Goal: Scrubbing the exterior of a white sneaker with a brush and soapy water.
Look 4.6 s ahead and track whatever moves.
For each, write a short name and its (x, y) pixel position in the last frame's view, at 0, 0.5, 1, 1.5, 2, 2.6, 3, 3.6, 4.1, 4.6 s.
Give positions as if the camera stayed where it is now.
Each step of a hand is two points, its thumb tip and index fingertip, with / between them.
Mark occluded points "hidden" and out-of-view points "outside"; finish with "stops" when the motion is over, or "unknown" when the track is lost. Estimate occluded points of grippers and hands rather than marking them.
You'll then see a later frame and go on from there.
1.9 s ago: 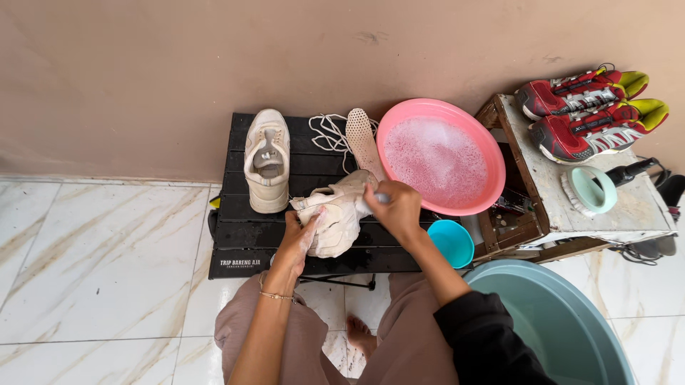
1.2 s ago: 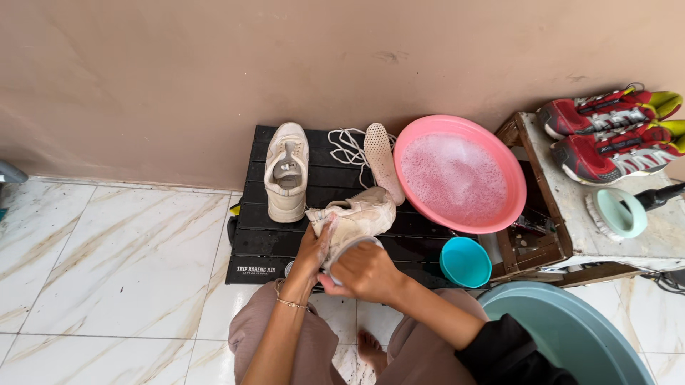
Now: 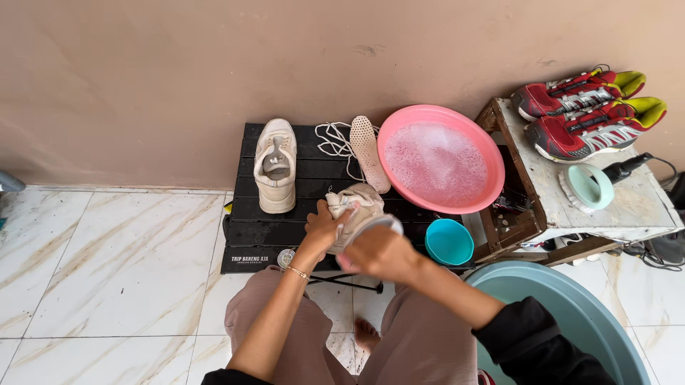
white sneaker: (355, 212) (352, 217) (348, 213) (339, 212) (318, 216) (320, 216) (325, 214) (319, 216) (324, 223) (327, 218)
pale blue scrub brush: (372, 232) (383, 215) (356, 241) (339, 239) (332, 214) (339, 203) (352, 196) (334, 213) (347, 213) (388, 201)
left hand: (349, 206)/(327, 209) (354, 207)/(330, 209) (335, 202)/(316, 204) (321, 201)/(312, 203) (299, 204)/(298, 212) (332, 232)/(302, 215) (332, 230)/(304, 215) (331, 238)/(304, 215) (318, 252)/(304, 212) (296, 245)/(273, 206)
right hand: (340, 250)/(353, 253) (355, 230)/(374, 230) (325, 261)/(338, 263) (317, 256)/(331, 251) (316, 210)/(330, 213) (326, 199)/(342, 205) (340, 193)/(357, 199) (321, 210)/(337, 216) (336, 214)/(348, 217) (390, 199)/(385, 194)

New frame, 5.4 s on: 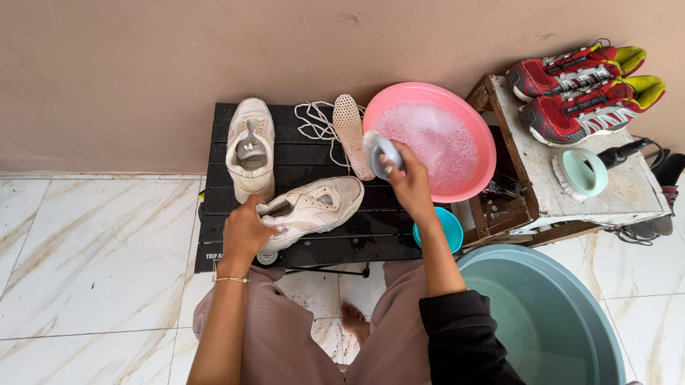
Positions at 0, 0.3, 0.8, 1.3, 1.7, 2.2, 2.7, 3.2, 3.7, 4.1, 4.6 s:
white sneaker: (309, 211) (314, 212) (314, 211) (314, 208) (305, 205) (290, 201) (293, 202) stops
pale blue scrub brush: (382, 155) (358, 202) (347, 200) (331, 205) (324, 215) (297, 234) (345, 180) (319, 218) (331, 200) (325, 211) (336, 193)
left hand: (281, 233)/(263, 207) (288, 231)/(278, 216) (291, 253)/(266, 209) (298, 227)/(285, 212) (291, 214)/(285, 216) (281, 204)/(261, 211) (288, 214)/(254, 211) (289, 211)/(260, 208) (291, 209)/(262, 210) (293, 211)/(262, 205) (291, 205)/(263, 206)
right hand: (382, 160)/(386, 142) (352, 196)/(355, 187) (341, 198)/(343, 191) (327, 215)/(321, 206) (311, 222)/(312, 213) (286, 239)/(287, 233) (342, 189)/(340, 180) (309, 230)/(306, 227) (323, 202)/(321, 200) (312, 217)/(310, 218) (327, 198)/(325, 193)

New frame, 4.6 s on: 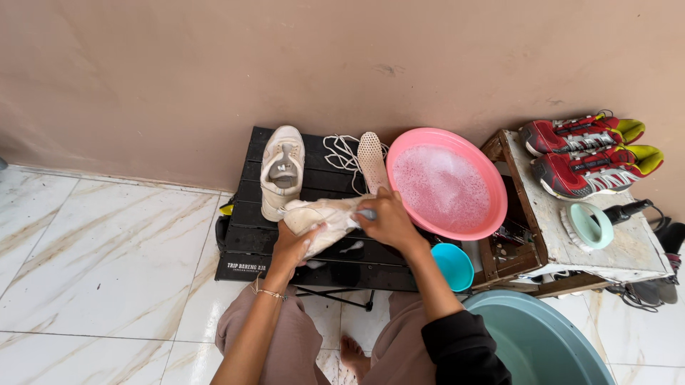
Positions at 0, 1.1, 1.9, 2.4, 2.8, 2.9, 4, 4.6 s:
pale blue scrub brush: (365, 215) (359, 231) (370, 216) (378, 211) (366, 223) (358, 236) (356, 240) (376, 210)
left hand: (323, 221)/(293, 220) (325, 221)/(295, 214) (321, 227)/(295, 215) (323, 220)/(295, 210) (319, 217)/(295, 215) (316, 219)/(291, 213) (312, 222)/(291, 220) (307, 222)/(285, 224)
right hand: (356, 219)/(355, 214) (347, 240)/(345, 237) (357, 224)/(355, 221) (369, 221)/(370, 215) (357, 234)/(360, 230) (345, 247)/(349, 242) (345, 246)/(347, 247) (366, 219)/(368, 216)

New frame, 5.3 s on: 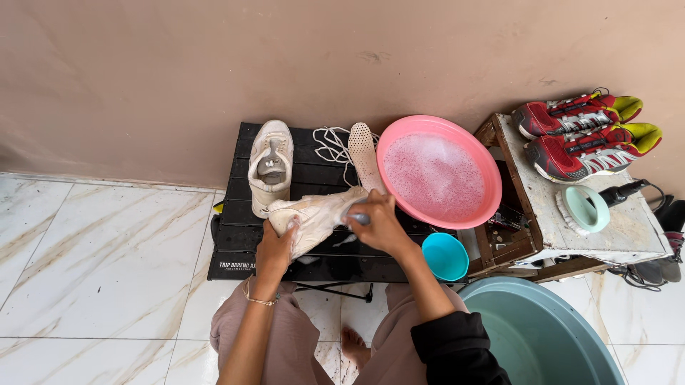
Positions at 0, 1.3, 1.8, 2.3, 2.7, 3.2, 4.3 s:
pale blue scrub brush: (356, 216) (340, 223) (325, 233) (324, 244) (336, 234) (360, 209) (334, 220)
left hand: (295, 219)/(273, 218) (299, 217)/(282, 236) (310, 222)/(280, 229) (308, 220)/(278, 225) (313, 222)/(279, 222) (321, 230)/(286, 217) (322, 239)/(292, 221)
right hand: (346, 223)/(347, 225) (324, 220)/(337, 222) (310, 241)/(326, 235) (305, 257)/(321, 246) (319, 243)/(335, 235) (348, 207)/(365, 211) (318, 216)/(336, 225)

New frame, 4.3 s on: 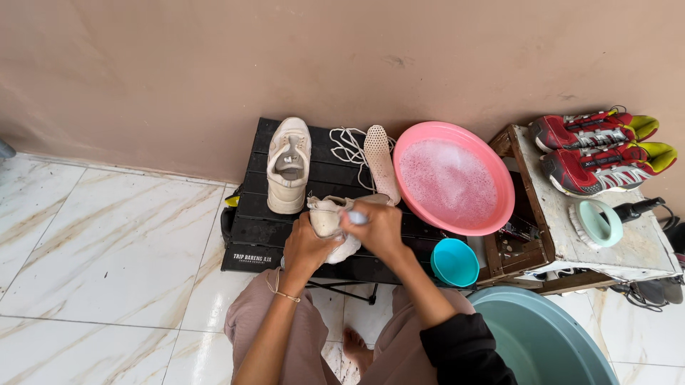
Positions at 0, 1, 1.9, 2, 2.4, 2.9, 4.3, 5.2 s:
white sneaker: (336, 225) (339, 224) (338, 221) (339, 220) (333, 215) (325, 214) (348, 228) (347, 226)
pale blue scrub brush: (355, 217) (352, 201) (381, 208) (381, 206) (383, 212) (386, 190) (441, 187) (447, 184)
left hand: (342, 236)/(312, 216) (341, 237)/(313, 215) (328, 220)/(304, 220) (329, 219)/(304, 218) (313, 211)/(289, 215) (321, 212)/(293, 226) (317, 247)/(302, 210) (305, 233)/(290, 208)
right hand: (340, 212)/(357, 222) (339, 202)/(355, 203) (369, 211)/(380, 203) (372, 206)/(382, 204) (375, 213)/(382, 211) (378, 210)/(377, 196) (439, 193)/(441, 181) (444, 183)/(449, 176)

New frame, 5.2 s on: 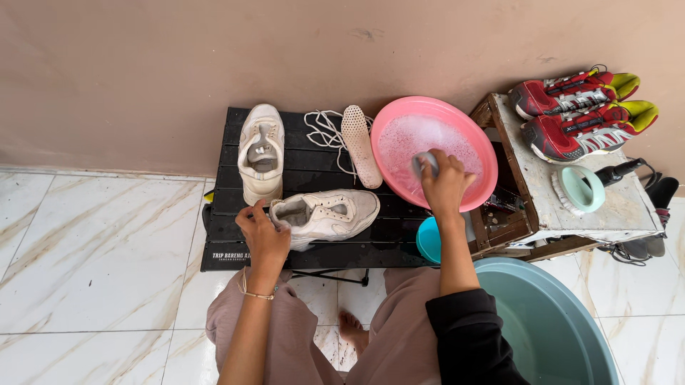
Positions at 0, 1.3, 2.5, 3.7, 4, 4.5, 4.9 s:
pale blue scrub brush: (425, 165) (359, 227) (342, 231) (357, 218) (363, 214) (352, 230) (362, 223)
left hand: (281, 227)/(263, 202) (329, 228)/(320, 212) (321, 220)/(318, 210) stops
right hand: (422, 163)/(427, 156) (356, 230)/(349, 223) (337, 240)/(330, 239) (354, 225)/(354, 222) (360, 221)/(359, 217) (347, 239)/(339, 235) (356, 229)/(353, 227)

